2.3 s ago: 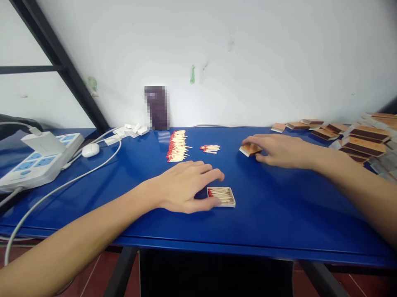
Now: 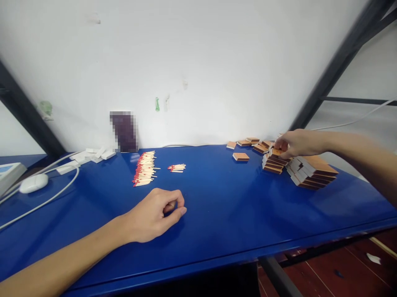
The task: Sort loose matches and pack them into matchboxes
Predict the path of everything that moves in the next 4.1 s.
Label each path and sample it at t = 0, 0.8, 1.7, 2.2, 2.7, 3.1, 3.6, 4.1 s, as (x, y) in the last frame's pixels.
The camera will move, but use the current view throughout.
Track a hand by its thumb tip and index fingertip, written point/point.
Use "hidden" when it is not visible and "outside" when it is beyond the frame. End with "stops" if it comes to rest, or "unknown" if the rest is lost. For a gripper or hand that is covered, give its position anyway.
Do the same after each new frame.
orange matchbox sleeve: (231, 145) (229, 146) (226, 166) (226, 166) (226, 166) (226, 166) (224, 166) hidden
empty white matchbox tray: (109, 154) (109, 156) hidden hidden hidden hidden (116, 164) (173, 205)
left hand: (184, 210)/(176, 215) (110, 159)/(110, 153) (120, 162)/(123, 155) (120, 163)/(123, 157) (121, 163)/(124, 159) (121, 164)/(124, 159) (120, 164)/(123, 161) (171, 209)/(167, 194)
right hand: (280, 156)/(276, 153) (223, 150)/(224, 149) (269, 154)/(260, 145) (278, 154)/(264, 150) (277, 155)/(265, 154) (279, 157)/(263, 153) (224, 169)/(219, 162) (188, 170)/(179, 161)

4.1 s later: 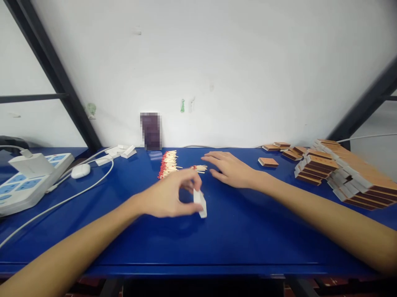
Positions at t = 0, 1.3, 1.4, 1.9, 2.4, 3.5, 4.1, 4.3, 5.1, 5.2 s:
empty white matchbox tray: (200, 203) (199, 218) stops
small bunch of red-tipped matches: (199, 168) (201, 186) (201, 186) (203, 186) (203, 186) (200, 186) stops
left hand: (200, 206)/(195, 191) (191, 190)/(196, 184) (191, 190)/(198, 183) (191, 193)/(198, 190) (192, 195)/(199, 191) (193, 194)/(198, 194) (195, 196)/(199, 197) (195, 197)/(199, 199) (192, 195)/(197, 190) (192, 195)/(197, 191)
right hand: (212, 170)/(202, 160) (205, 186)/(199, 186) (206, 185)/(200, 186) (204, 185)/(200, 182) (205, 188)/(199, 182) (204, 196)/(205, 199) (207, 186)/(205, 188) stops

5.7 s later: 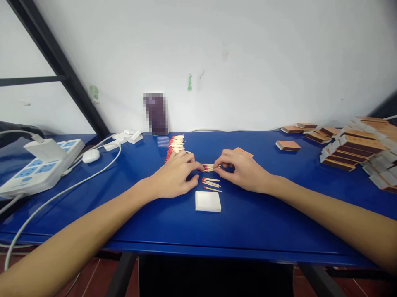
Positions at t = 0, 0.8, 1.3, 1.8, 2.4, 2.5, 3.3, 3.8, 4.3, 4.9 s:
small bunch of red-tipped matches: (210, 173) (209, 174) (211, 176) (211, 178) (211, 178) (211, 179) (212, 182) stops

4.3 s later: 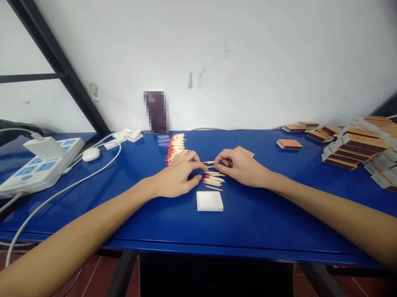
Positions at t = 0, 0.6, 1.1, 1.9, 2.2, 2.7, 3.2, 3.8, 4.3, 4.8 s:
single red-tipped match: hidden hidden hidden (185, 171) (203, 167) hidden hidden hidden hidden hidden
left hand: (201, 175)/(209, 172) (198, 171)/(206, 163) (182, 163)/(182, 159) (179, 169)/(178, 173) (198, 166)/(197, 168) (208, 174)/(215, 175) (201, 176)/(216, 175) (205, 174)/(215, 176) (205, 175)/(215, 177) (181, 153)/(186, 152)
right hand: (215, 166)/(217, 170) (217, 162)/(216, 165) (215, 166)/(217, 172) (215, 178)/(212, 182) (224, 184)/(215, 176) (224, 175)/(228, 177) (231, 178)/(231, 177) (227, 182)/(229, 178) (225, 185)/(228, 180) (219, 176)/(218, 178)

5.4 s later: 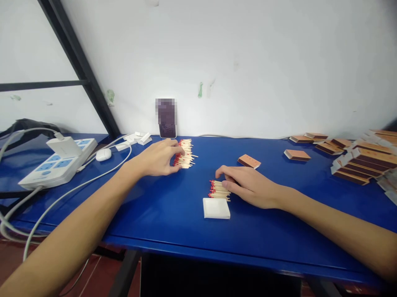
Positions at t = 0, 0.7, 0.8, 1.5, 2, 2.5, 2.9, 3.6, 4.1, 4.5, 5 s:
thick bunch of red-tipped matches: hidden hidden hidden (183, 161) (184, 161) (183, 161) (184, 160) (184, 164) (191, 168) (213, 165) (214, 164)
left hand: (182, 167)/(182, 158) (181, 161)/(181, 153) (182, 163)/(181, 154) (183, 168)/(183, 156) (183, 168)/(184, 155) (181, 167)/(184, 154) (181, 168)/(183, 155) (181, 170)/(180, 163) (188, 177)/(189, 170) (211, 172)/(212, 165) (190, 158)/(193, 157)
right hand: (223, 182)/(218, 182) (203, 161)/(200, 157) (198, 158)/(196, 156) (191, 160)/(192, 162) (196, 164)/(196, 167) (190, 162)/(190, 162) (184, 167)/(180, 160) (185, 168)/(185, 167) (193, 174)/(194, 175) (215, 169)/(210, 167) (219, 167)/(213, 162)

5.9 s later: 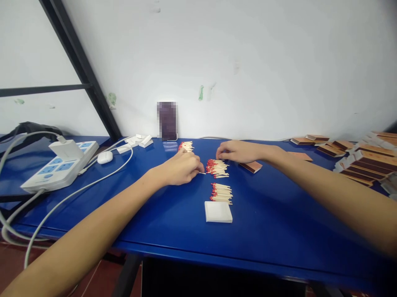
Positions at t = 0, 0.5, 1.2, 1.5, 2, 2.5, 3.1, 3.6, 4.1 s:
single red-tipped match: (202, 173) (212, 176) hidden hidden hidden hidden hidden hidden hidden
left hand: (196, 170)/(203, 175) (208, 176)/(213, 176) (209, 167)/(207, 166) (200, 168)/(199, 168) (204, 172)/(207, 173) (206, 173)/(206, 175) (212, 174)/(208, 176) (209, 172)/(211, 173) (209, 179)/(209, 180)
right hand: (220, 156)/(219, 163) (223, 174)/(213, 156) (227, 159)/(221, 156) (225, 169)/(220, 172) (226, 173)/(218, 175) (225, 174)/(216, 175) (226, 176)/(217, 179) (227, 172)/(219, 173) (227, 173)/(219, 174)

